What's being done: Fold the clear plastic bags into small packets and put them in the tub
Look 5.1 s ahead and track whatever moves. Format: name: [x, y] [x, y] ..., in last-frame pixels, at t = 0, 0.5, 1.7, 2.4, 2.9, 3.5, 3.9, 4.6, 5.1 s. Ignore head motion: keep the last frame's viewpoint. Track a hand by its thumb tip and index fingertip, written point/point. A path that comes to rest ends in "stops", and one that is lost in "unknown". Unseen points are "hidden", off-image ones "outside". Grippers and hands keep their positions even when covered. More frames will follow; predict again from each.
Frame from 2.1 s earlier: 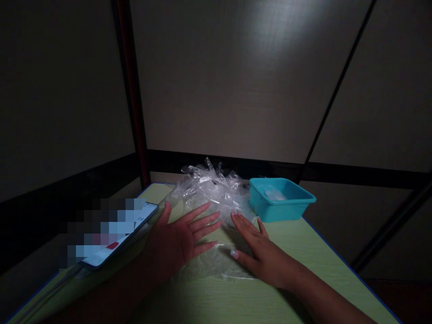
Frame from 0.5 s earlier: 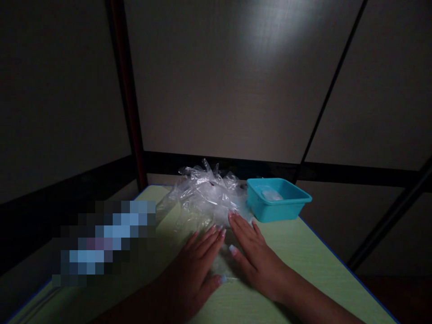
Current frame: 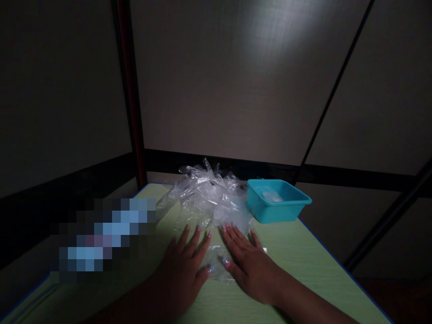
folded clear plastic bag: [216, 265] [216, 265] [216, 265] [216, 265] [216, 265] [216, 265] [216, 265] [221, 261] [225, 260]
left hand: [208, 268]/[212, 237] [205, 256]/[211, 231] [206, 268]/[209, 237] [204, 257]/[207, 229] [207, 278]/[220, 248] [210, 269]/[211, 270] [208, 267]/[214, 263] [211, 273]/[216, 274] [209, 287]/[224, 272]
right hand: [226, 262]/[222, 229] [231, 252]/[230, 220] [226, 276]/[219, 239] [231, 258]/[228, 227] [245, 225]/[238, 214] [247, 244]/[249, 244] [246, 247]/[250, 244] [255, 253]/[257, 254] [258, 246]/[256, 242]

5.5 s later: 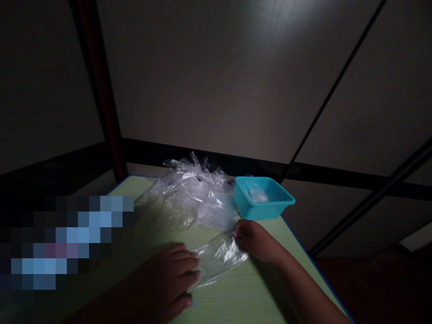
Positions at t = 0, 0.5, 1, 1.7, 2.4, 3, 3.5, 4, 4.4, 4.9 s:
folded clear plastic bag: [208, 262] [210, 261] [213, 257] [221, 252] [194, 262] [195, 262] [197, 265] [194, 272] [193, 275] [190, 281]
left hand: [186, 299]/[203, 282] [187, 293]/[205, 278] [193, 300]/[208, 281] [202, 303]/[217, 277] [202, 308]/[219, 274] [201, 311]/[220, 279] [200, 316]/[221, 277] [176, 232]/[181, 246] [183, 223]/[184, 217] [186, 247]/[186, 234]
right hand: [233, 234]/[238, 238] [232, 228]/[237, 234] [235, 221]/[240, 230] unknown

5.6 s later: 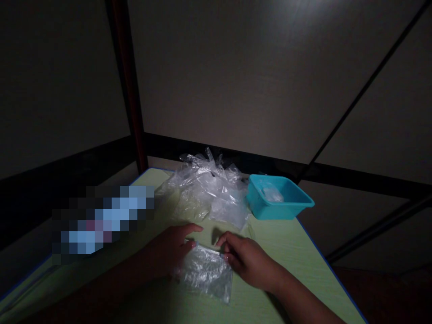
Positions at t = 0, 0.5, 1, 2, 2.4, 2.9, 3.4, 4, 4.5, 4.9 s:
left hand: [195, 242]/[201, 230] [188, 268]/[200, 237] [192, 248]/[196, 216] [207, 281]/[201, 255] [203, 264]/[196, 243] [195, 235]/[190, 241] [195, 240]/[192, 243] [209, 285]/[204, 263] [207, 283]/[202, 258] [206, 276]/[201, 257]
right hand: [229, 257]/[218, 249] [225, 260]/[220, 258] [223, 257]/[218, 258] [222, 255]/[217, 253] [222, 259]/[219, 251] [223, 256]/[222, 256] [225, 256]/[224, 257] [225, 254]/[224, 254] [225, 239]/[225, 253] [223, 248]/[227, 255]

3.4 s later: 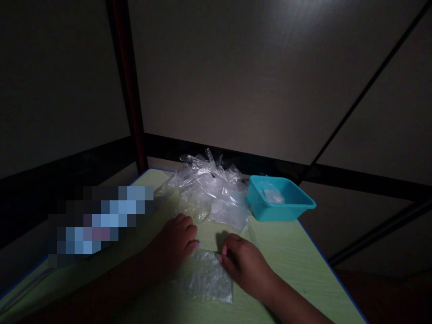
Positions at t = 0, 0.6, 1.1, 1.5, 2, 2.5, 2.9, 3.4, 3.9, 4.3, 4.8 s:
left hand: [195, 242]/[191, 245] [208, 289]/[203, 266] [206, 286]/[201, 260] [206, 279]/[200, 259] [206, 279]/[207, 258] [206, 288]/[203, 256] [213, 320]/[228, 258] outside/[227, 281] [191, 267]/[200, 227] [203, 268]/[216, 241] [199, 239]/[204, 209]
right hand: [225, 258]/[224, 260] [225, 257]/[224, 256] [225, 241]/[225, 256] [222, 251]/[227, 258] [222, 293]/[229, 270] [223, 311]/[230, 268] [227, 314]/[228, 260] [227, 316]/[231, 260] [228, 316]/[230, 262] [225, 307]/[231, 261] [224, 242]/[228, 233]

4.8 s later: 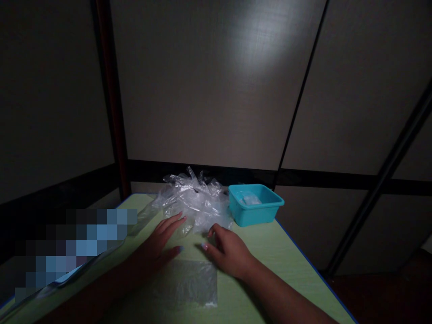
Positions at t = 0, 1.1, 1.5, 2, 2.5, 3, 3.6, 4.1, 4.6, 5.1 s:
left hand: [180, 246]/[185, 219] [159, 217]/[190, 225] [172, 227]/[169, 235] [183, 242]/[183, 249] [184, 270]/[176, 278] [182, 268]/[183, 262] [179, 279]/[183, 264] [179, 293]/[195, 260] [177, 289]/[189, 259] [179, 281]/[186, 258]
right hand: [205, 247]/[209, 239] [239, 208]/[224, 207] [229, 216]/[222, 215] [218, 219]/[214, 227] [213, 225]/[209, 225] [207, 232]/[215, 246] [213, 250]/[218, 254] [209, 259]/[216, 256] [209, 277]/[217, 262] [217, 257]/[221, 260]

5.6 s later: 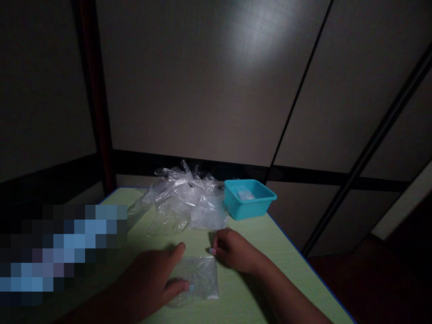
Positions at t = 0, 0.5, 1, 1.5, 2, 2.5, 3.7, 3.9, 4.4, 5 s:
folded clear plastic bag: [191, 279] [189, 282] [189, 282] [195, 265] [196, 247] [191, 273] [198, 260] stops
left hand: [179, 279]/[183, 256] [180, 284]/[191, 253] [185, 277]/[190, 248] [201, 310]/[198, 233] [190, 248]/[200, 236] [192, 257]/[199, 262] [189, 244]/[187, 236] [186, 248]/[187, 246] [193, 291]/[211, 261] [192, 296]/[212, 264]
right hand: [214, 252]/[217, 253] [212, 259]/[217, 258] [204, 266]/[207, 253] [205, 241]/[210, 234] [213, 229]/[211, 222] [197, 252]/[199, 253] [216, 232]/[217, 236] [218, 235]/[217, 237] stops

